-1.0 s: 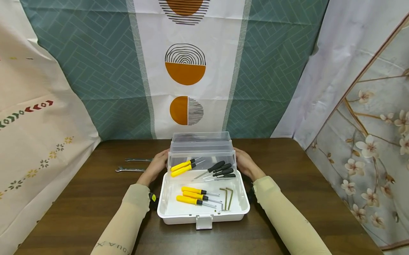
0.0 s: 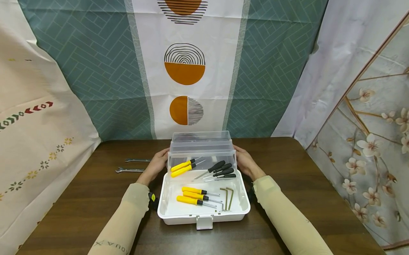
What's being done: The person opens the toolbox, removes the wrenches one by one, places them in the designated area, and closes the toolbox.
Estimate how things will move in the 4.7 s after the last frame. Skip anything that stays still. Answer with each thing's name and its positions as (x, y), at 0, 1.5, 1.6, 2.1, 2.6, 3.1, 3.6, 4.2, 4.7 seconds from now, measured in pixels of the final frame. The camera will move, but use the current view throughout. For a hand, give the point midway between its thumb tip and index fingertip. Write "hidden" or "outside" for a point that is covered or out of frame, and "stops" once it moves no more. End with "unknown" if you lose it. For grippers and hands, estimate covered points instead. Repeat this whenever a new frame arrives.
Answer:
left hand: (168, 150) (166, 142) (165, 141) (164, 141) (164, 141) (163, 140) (161, 141) (160, 144) (158, 148)
right hand: (228, 148) (232, 137) (233, 137) (233, 136) (234, 137) (235, 137) (236, 137) (240, 140) (241, 143)

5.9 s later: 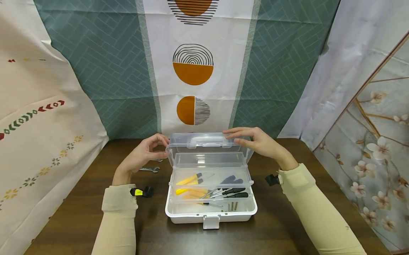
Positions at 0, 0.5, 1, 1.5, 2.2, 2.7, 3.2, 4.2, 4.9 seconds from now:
white plastic toolbox with clear lid: (210, 179) (210, 179) (210, 180) (211, 182) (212, 187) (211, 190) (212, 191) stops
left hand: (164, 152) (173, 138) (192, 144) (192, 150) (191, 164) (191, 174) (192, 186) (193, 204) (193, 209)
right hand: (228, 140) (229, 140) (229, 143) (230, 148) (232, 164) (232, 174) (232, 188) (233, 203) (227, 203)

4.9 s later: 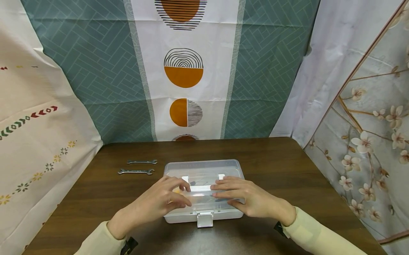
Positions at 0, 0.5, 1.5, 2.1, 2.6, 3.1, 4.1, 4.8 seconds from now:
left hand: (186, 207) (189, 210) (205, 233) (211, 235) (212, 239) (211, 237) (209, 215) (208, 216)

